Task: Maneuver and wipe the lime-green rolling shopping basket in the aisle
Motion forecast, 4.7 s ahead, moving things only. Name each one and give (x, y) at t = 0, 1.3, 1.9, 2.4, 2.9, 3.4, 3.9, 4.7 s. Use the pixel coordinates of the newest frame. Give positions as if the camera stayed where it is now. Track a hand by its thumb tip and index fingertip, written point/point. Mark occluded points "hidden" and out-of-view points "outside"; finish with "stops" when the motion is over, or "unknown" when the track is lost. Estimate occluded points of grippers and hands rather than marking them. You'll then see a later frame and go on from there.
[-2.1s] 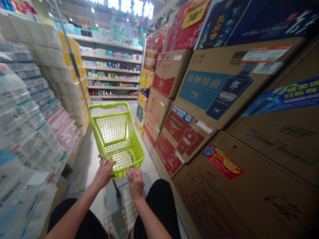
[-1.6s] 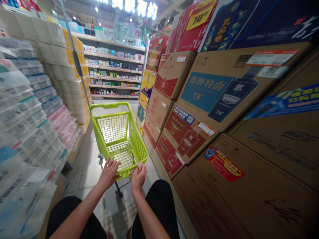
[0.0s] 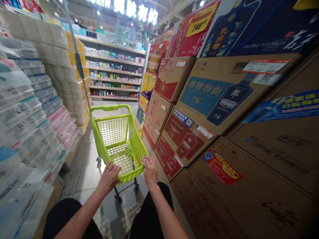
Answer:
lime-green shopping cart: (119, 145) (121, 141) (117, 145) (109, 150) (104, 153) (105, 152) (107, 152) (109, 151)
pink cleaning cloth: (148, 163) (146, 164) (149, 168) (141, 172) (137, 169) (132, 174) (141, 170) (142, 165)
left hand: (121, 179)/(122, 171) (127, 163)/(124, 160) (131, 164)/(129, 160) (125, 162)/(125, 161) (121, 165)/(121, 162) (117, 163)/(113, 163) (119, 164)/(116, 164) (123, 164)/(119, 164)
right hand: (147, 165)/(143, 160) (145, 166)/(140, 166) (149, 165)/(146, 161) (142, 167)/(138, 159) (137, 164)/(134, 160) (134, 164)/(132, 160) (142, 167)/(141, 159) (142, 170)/(140, 160)

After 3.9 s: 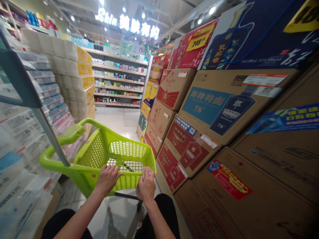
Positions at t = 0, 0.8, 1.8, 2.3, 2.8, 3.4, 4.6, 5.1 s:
pink cleaning cloth: (144, 180) (145, 174) (135, 183) (143, 176) (140, 177) (141, 178) (143, 177) (138, 174)
right hand: (144, 176)/(144, 168) (144, 179)/(142, 169) (135, 172)/(134, 172) (142, 179)/(139, 169) (138, 183)/(136, 172) (141, 183)/(139, 171) (143, 182)/(142, 170) (134, 179)/(134, 167)

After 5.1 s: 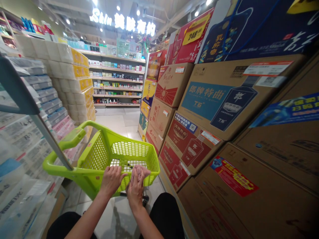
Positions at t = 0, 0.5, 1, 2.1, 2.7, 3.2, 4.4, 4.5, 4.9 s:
pink cleaning cloth: (139, 175) (144, 174) (135, 182) (143, 178) (151, 175) (142, 176) (148, 175) (145, 173) (153, 168)
left hand: (123, 172)/(120, 173) (124, 172)/(121, 173) (123, 174)/(119, 175) (125, 174)/(121, 175) (127, 175)/(122, 176) (124, 175)/(120, 176) (123, 174)/(119, 174) (124, 172)/(119, 173) (118, 167)/(110, 167)
right hand: (135, 180)/(135, 168) (140, 177)/(142, 166) (134, 190)/(134, 180) (140, 184)/(139, 173) (149, 180)/(148, 169) (139, 183)/(137, 171) (147, 180)/(143, 168) (143, 178)/(140, 166) (151, 166)/(148, 162)

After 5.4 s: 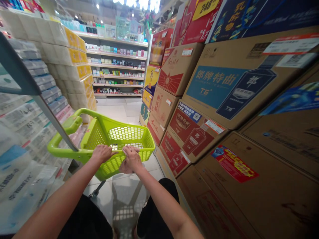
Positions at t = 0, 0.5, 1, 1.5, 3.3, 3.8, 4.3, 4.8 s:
pink cleaning cloth: (127, 161) (125, 158) (155, 150) (151, 150) hidden (135, 160) (149, 154) (153, 162)
left hand: (118, 151)/(109, 152) (119, 150)/(110, 153) (120, 148)/(111, 151) (122, 148)/(112, 151) (129, 149)/(120, 153) (129, 149)/(119, 154) (126, 150)/(116, 156) (123, 150)/(114, 156)
right hand: (128, 152)/(124, 148) (126, 150)/(124, 147) (155, 148)/(157, 142) (151, 149)/(150, 144) unknown

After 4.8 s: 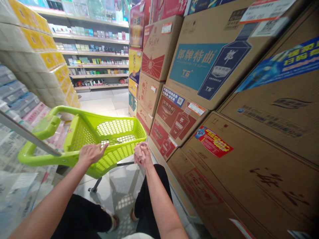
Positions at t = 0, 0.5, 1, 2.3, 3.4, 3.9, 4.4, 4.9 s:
pink cleaning cloth: (140, 152) (139, 151) (137, 150) (134, 141) (131, 151) (127, 153) (121, 149) (121, 148)

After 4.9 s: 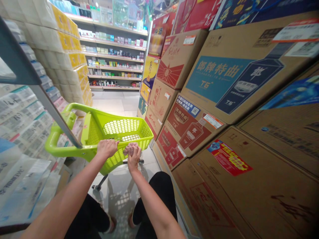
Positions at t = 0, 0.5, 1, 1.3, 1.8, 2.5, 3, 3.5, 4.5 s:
lime-green shopping cart: (107, 135) (109, 136) (112, 136) (112, 135) (111, 134) (112, 134) (112, 131) (113, 131) (115, 131)
pink cleaning cloth: (130, 149) (130, 147) (129, 145) (122, 146) (116, 153) (116, 156) (119, 149) (135, 139) (129, 135)
left hand: (119, 142)/(113, 147) (113, 144)/(110, 146) (114, 145)/(114, 146) (105, 148)/(107, 146) (102, 146)/(107, 145) (107, 144)/(111, 143) (109, 143)/(112, 142) (95, 140)/(92, 141) (108, 144)/(107, 145)
right hand: (131, 151)/(131, 147) (130, 150)/(131, 144) (126, 149)/(130, 142) (121, 152)/(119, 148) (115, 156)/(113, 155) (114, 158)/(111, 155) (118, 152)/(117, 149) (129, 142)/(130, 137) (125, 139)/(120, 137)

